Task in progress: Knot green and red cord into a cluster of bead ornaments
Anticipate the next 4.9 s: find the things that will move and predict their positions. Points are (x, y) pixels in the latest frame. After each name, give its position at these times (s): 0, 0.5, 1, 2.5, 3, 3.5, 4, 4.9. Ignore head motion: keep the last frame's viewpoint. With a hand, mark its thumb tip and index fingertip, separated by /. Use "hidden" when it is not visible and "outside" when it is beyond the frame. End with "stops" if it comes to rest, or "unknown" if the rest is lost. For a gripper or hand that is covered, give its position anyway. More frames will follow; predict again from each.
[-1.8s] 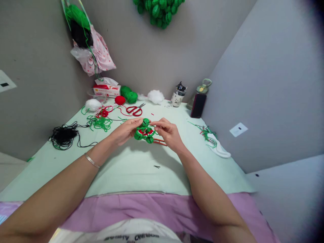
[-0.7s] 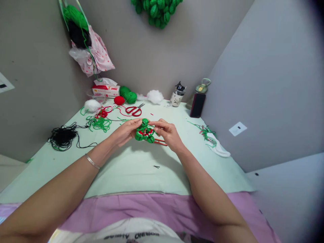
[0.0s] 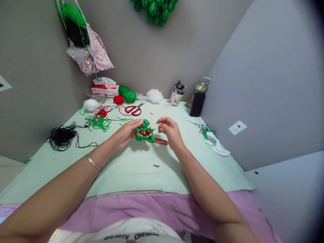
green and red yarn bead cluster: (145, 132) (145, 141) (147, 143) (146, 135) stops
left hand: (146, 121)/(149, 125) (152, 131)/(150, 135) (152, 129)/(151, 133) (145, 122)/(150, 124) (145, 121)/(149, 124) (147, 126)/(149, 124) (145, 127)/(147, 122) (149, 128)/(149, 123)
right hand: (159, 123)/(158, 122) (153, 125)/(154, 127) (151, 129)/(152, 131) (157, 123)/(154, 123) (152, 131)/(148, 133) (151, 131)/(149, 134) (149, 129)/(148, 131) (150, 130)/(150, 129)

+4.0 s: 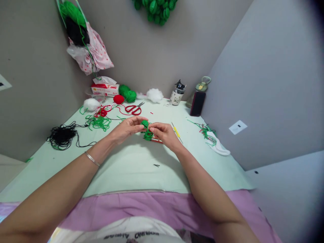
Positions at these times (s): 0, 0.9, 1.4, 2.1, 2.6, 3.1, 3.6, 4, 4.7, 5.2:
green and red yarn bead cluster: (147, 132) (146, 133) (149, 137) (150, 139) (149, 139) (152, 142) (150, 140) (150, 142) (151, 141) (149, 144)
thin metal sewing needle: hidden (153, 126) hidden hidden hidden (156, 126) (164, 118) (167, 118) hidden hidden
left hand: (145, 127)/(147, 121) (149, 128)/(149, 122) (151, 132)/(150, 129) (153, 132)/(152, 132) (152, 131)/(151, 131) (155, 135)/(154, 137) (152, 131)/(153, 133) (153, 132)/(154, 134) (152, 130)/(151, 128) (150, 129)/(147, 131)
right hand: (150, 128)/(148, 130) (150, 129)/(150, 128) (151, 128)/(150, 129) (154, 124)/(155, 126) (153, 124)/(153, 127) (155, 120)/(156, 123) (160, 118)/(162, 118) (160, 117)/(163, 119) (156, 119)/(158, 120) (152, 123)/(154, 125)

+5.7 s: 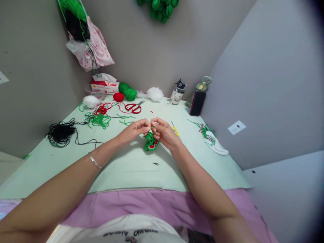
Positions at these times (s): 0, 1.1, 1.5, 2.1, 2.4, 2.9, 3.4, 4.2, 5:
green and red yarn bead cluster: (151, 141) (146, 133) (145, 131) (145, 132) (145, 131) (145, 132) (146, 133) (147, 145) (143, 140)
left hand: (152, 128)/(149, 131) (147, 125)/(146, 122) (147, 124)/(147, 120) (148, 128)/(146, 123) (147, 127)/(145, 121) (150, 129)/(147, 123) (151, 133)/(148, 126) (156, 137)/(152, 136) (149, 128)/(152, 128)
right hand: (152, 122)/(153, 124) (153, 125)/(154, 127) (152, 129)/(151, 131) (152, 129)/(150, 132) (150, 127)/(150, 129) (148, 129)/(150, 128) (151, 126)/(150, 125) (166, 115)/(169, 120) (151, 132)/(152, 141)

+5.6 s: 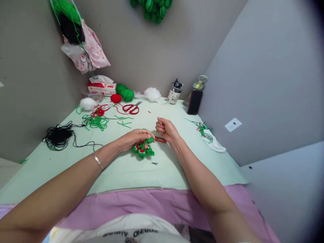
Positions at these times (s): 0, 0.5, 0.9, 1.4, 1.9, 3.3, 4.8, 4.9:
green and red yarn bead cluster: (143, 148) (138, 131) (138, 132) (141, 135) (137, 131) (130, 124) (118, 110) (118, 110)
red thread snips: (159, 140) (150, 137) (157, 122) (151, 130) (151, 136) (152, 144) stops
yellow crochet hook: (174, 130) (174, 130) (174, 130) (174, 130) (174, 130) (174, 130) (137, 124) (146, 121)
left hand: (152, 137)/(154, 140) (140, 122)/(143, 119) (142, 127)/(144, 116) (146, 134)/(151, 123) (138, 119)/(140, 113) (120, 108)/(120, 108) (117, 105)/(117, 108) (117, 105)/(117, 107)
right hand: (156, 118)/(162, 125) (151, 142)/(149, 136) (159, 123)/(155, 126) (149, 128)/(157, 136) (150, 132)/(151, 139) (189, 106)/(201, 104) (138, 126)/(138, 125) (148, 125)/(148, 124)

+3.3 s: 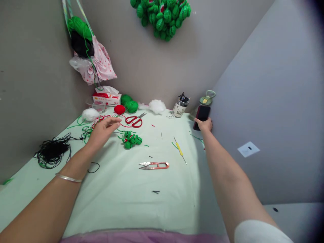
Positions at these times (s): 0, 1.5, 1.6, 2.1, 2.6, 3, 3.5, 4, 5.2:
green and red yarn bead cluster: (131, 140) (119, 126) (118, 126) (126, 133) (139, 149) (140, 149) (138, 145) (132, 138) (140, 147)
yellow crochet hook: (179, 149) (137, 143) (148, 138) (185, 143) hidden hidden hidden hidden (186, 150)
thin metal sewing needle: (161, 135) (161, 135) (161, 135) (161, 135) (153, 122) (147, 110) (106, 57) hidden hidden
left hand: (122, 123)/(122, 121) (118, 120)/(118, 122) (118, 120)/(119, 121) (128, 127)/(127, 129) (144, 145)/(141, 148) (144, 143)/(141, 146) (142, 141)/(139, 144) (135, 130)/(134, 136) (141, 137)/(141, 136)
right hand: (195, 120)/(207, 119) (140, 142)/(140, 141) (150, 141)/(150, 140) (190, 141)/(188, 140) (164, 138)/(164, 139) (154, 115)/(149, 113) (107, 60)/(105, 60) (113, 68)/(113, 72) (154, 134)/(155, 134)

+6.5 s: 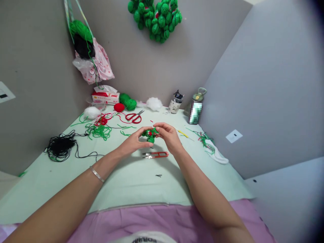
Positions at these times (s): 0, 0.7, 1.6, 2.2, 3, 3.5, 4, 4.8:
green and red yarn bead cluster: (150, 135) (157, 134) (157, 137) (155, 136) (157, 135) (150, 143) (153, 139) (150, 142)
left hand: (153, 144)/(154, 129) (154, 144)/(155, 138) (157, 141)/(155, 141) (152, 133)/(157, 137) (152, 133)/(155, 134) (151, 131)/(158, 136) (152, 139)/(153, 132) (150, 134)/(150, 135)
right hand: (156, 127)/(154, 126) (167, 124)/(169, 120) (160, 126)/(161, 124) (164, 123)/(166, 121) (165, 123)/(166, 120) (159, 127)/(158, 125) (161, 125)/(161, 123) (154, 128)/(152, 127)

